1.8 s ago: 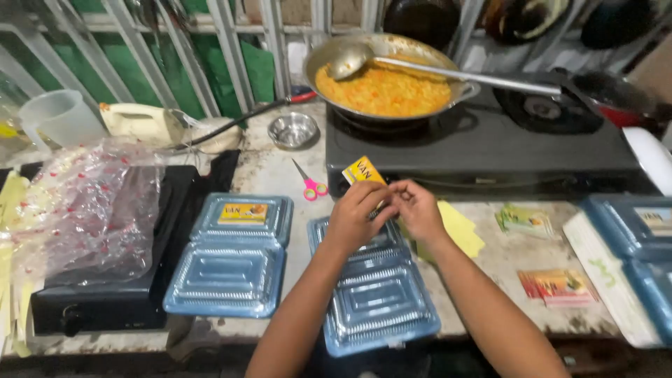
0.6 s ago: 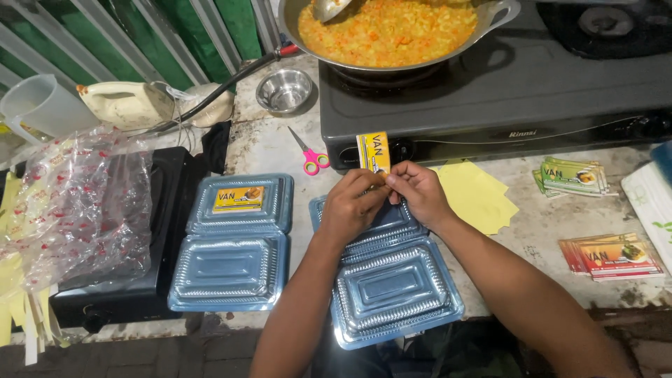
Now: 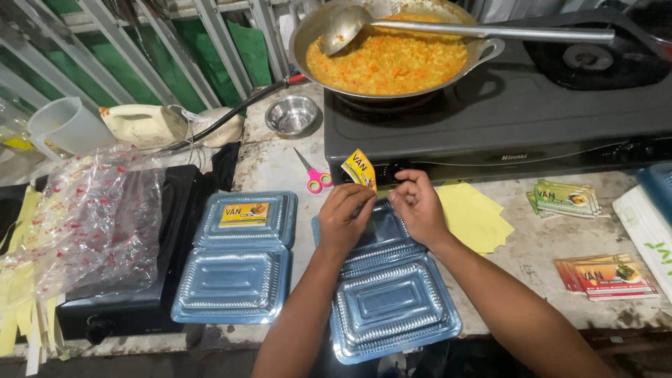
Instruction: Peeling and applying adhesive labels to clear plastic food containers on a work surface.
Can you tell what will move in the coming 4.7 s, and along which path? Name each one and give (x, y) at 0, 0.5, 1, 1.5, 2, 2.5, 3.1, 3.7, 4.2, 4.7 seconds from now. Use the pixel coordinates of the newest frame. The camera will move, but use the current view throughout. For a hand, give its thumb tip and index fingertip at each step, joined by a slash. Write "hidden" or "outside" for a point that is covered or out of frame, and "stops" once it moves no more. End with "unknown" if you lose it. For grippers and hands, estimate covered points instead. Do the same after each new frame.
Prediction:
yellow VAN label: (361, 172) (368, 174) (370, 177) (370, 180) (371, 180) (372, 178) (370, 176) (370, 178) (371, 189) (351, 210)
pale yellow backing paper: hidden hidden hidden hidden hidden hidden hidden hidden (393, 202) (462, 204)
left hand: (374, 195)/(375, 193) (382, 202)/(384, 200) (382, 205)/(386, 203) (385, 211)/(387, 209) (385, 209)/(388, 208) (384, 206)/(386, 204) (380, 203)/(384, 202) (376, 204)/(376, 208) (362, 211)/(360, 215) (338, 213)/(338, 214)
right hand: (392, 194)/(397, 178) (385, 198)/(384, 192) (385, 205)/(386, 201) (383, 207)/(385, 204) (386, 207)/(384, 203) (389, 206)/(384, 201) (386, 202)/(381, 200) (378, 205)/(377, 203) (406, 195)/(406, 196) (459, 182)/(468, 191)

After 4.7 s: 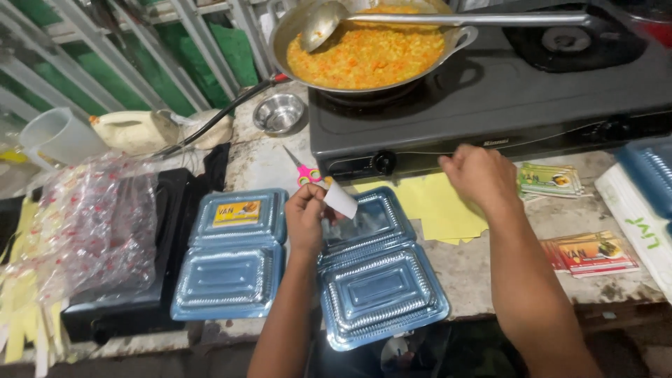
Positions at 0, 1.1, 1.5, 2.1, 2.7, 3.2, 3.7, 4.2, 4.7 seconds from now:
yellow VAN label: (338, 198) (356, 208) (356, 211) (356, 217) (356, 218) (355, 219) (353, 222) (354, 222) (363, 218)
left hand: (325, 202)/(325, 203) (332, 222)/(333, 225) (341, 232)/(335, 222) (332, 230)/(333, 232) (333, 230)/(333, 233) (339, 235)/(331, 230) (349, 230)/(342, 216) (346, 234)/(333, 215) (340, 211)/(324, 204)
right hand: (442, 166)/(452, 174) (375, 218)/(370, 199) (378, 219)/(372, 191) (374, 231)/(369, 188) (373, 231)/(370, 188) (377, 231)/(371, 191) (373, 223)/(365, 210) (370, 215)/(366, 201) (376, 204)/(382, 185)

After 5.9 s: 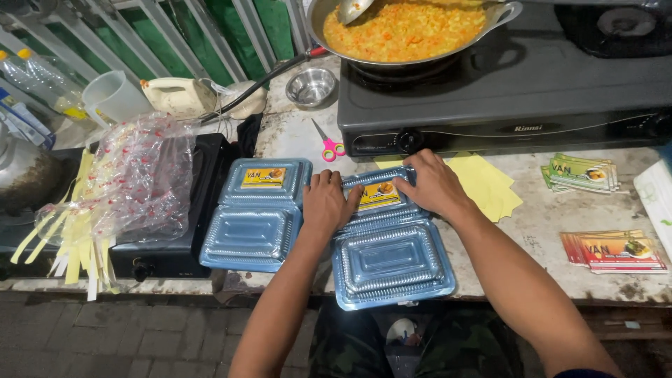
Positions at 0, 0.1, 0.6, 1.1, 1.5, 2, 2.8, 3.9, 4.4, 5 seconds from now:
yellow VAN label: (377, 195) (377, 195) (377, 195) (377, 195) (377, 195) (387, 192) (385, 192) (380, 202) (381, 202) (294, 158)
clear plastic clamshell container: (385, 230) (385, 230) (385, 230) (385, 230) (385, 230) (386, 227) (386, 224) (383, 225) (383, 222) (306, 174)
left hand: (362, 188)/(338, 185) (360, 188)/(339, 185) (396, 229)/(391, 187) (399, 229)/(384, 164) (400, 227)/(382, 160) (400, 229)/(383, 159) (398, 229)/(377, 157) (396, 190)/(371, 181) (399, 200)/(377, 187) (310, 134)/(264, 131)
right hand: (395, 182)/(406, 164) (399, 184)/(407, 167) (412, 161)/(416, 160) (417, 158)/(418, 159) (418, 156)/(420, 157) (416, 156)/(419, 156) (415, 194)/(405, 188) (410, 174)/(398, 189) (413, 217)/(392, 197) (403, 221)/(400, 205)

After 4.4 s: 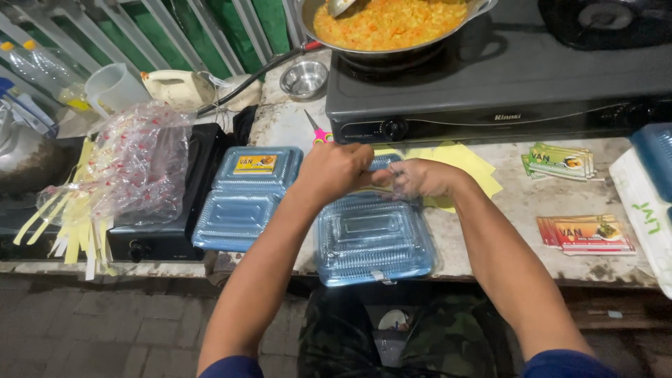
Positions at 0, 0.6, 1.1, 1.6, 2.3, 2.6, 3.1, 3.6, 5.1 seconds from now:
yellow VAN label: (368, 185) (278, 133) (214, 158) (251, 166) stops
clear plastic clamshell container: (370, 205) (291, 152) (224, 184) (245, 193) (248, 197) stops
green VAN label: (561, 161) (561, 161) (561, 161) (561, 161) (561, 161) (561, 161) (561, 161) (561, 161) (418, 147)
left hand: (381, 179)/(360, 166) (292, 108)/(250, 105) (229, 153)/(215, 132) (242, 170)/(232, 148) (264, 211)/(254, 188) (262, 243)/(245, 195) (270, 234)/(247, 201) (284, 276)/(275, 258) (384, 170)/(378, 151)
right hand: (399, 201)/(380, 182) (387, 202)/(385, 187) (376, 194)/(374, 188) (374, 191)/(372, 188) (373, 192)/(373, 188) (498, 188)/(498, 187) (570, 248)/(593, 226) (577, 260)/(576, 216) (409, 164)/(409, 162)

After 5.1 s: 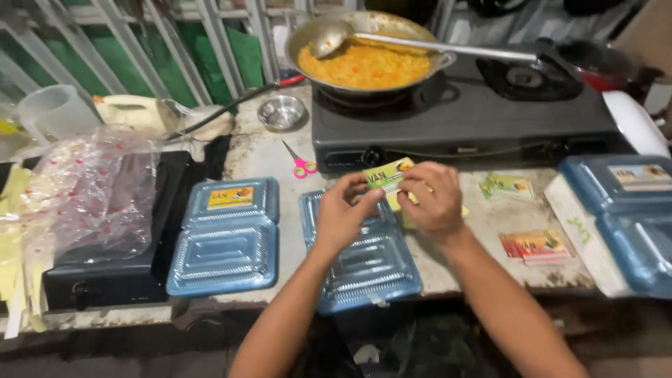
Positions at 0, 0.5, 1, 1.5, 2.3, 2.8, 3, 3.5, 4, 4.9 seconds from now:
green VAN label: (390, 176) (364, 160) (369, 162) (376, 166) (368, 170) (369, 171) (368, 172) (361, 172) (356, 172) (349, 170)
left hand: (381, 192)/(371, 175) (344, 148)/(337, 127) (378, 169)/(378, 167) (378, 171)/(381, 169) (377, 177)/(379, 177) (377, 181)/(378, 180) (376, 182)/(378, 180) (375, 184)/(378, 181) (377, 184)/(380, 180) (374, 182)/(374, 181)
right hand: (399, 187)/(400, 185) (381, 159)/(384, 154) (381, 171)/(379, 165) (378, 176)/(380, 171) (375, 182)/(376, 179) (376, 188)/(376, 183) (378, 186)/(378, 183) stops

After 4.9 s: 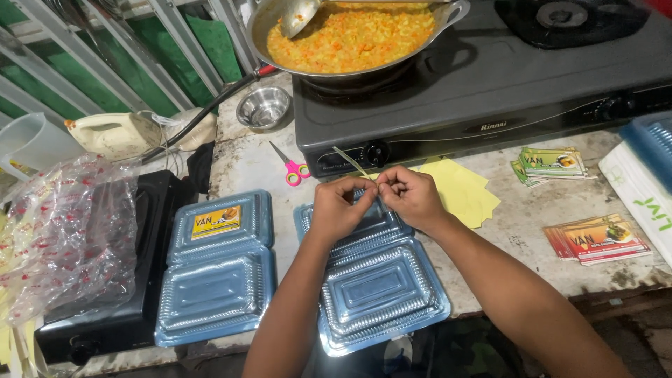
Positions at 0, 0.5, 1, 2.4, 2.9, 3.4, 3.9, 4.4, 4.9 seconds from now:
green VAN label: (352, 162) (353, 161) (352, 155) (356, 158) (356, 157) (358, 166) (340, 180) (360, 183) (380, 161)
pale yellow backing paper: hidden hidden hidden hidden hidden (384, 181) (472, 187) hidden hidden
left hand: (375, 190)/(376, 190) (371, 188)/(372, 188) (370, 188)/(370, 190) (373, 187)/(371, 185) (370, 186)/(370, 186) (366, 188)/(367, 190) (326, 184)/(325, 179) (349, 193)/(348, 191) (363, 175)/(345, 162)
right hand: (382, 185)/(379, 183) (378, 187)/(376, 184) (378, 185)/(375, 184) (381, 182)/(378, 182) (378, 184)/(376, 183) (390, 182)/(390, 179) (479, 165)/(487, 188) (365, 206)/(368, 184) (394, 167)/(392, 168)

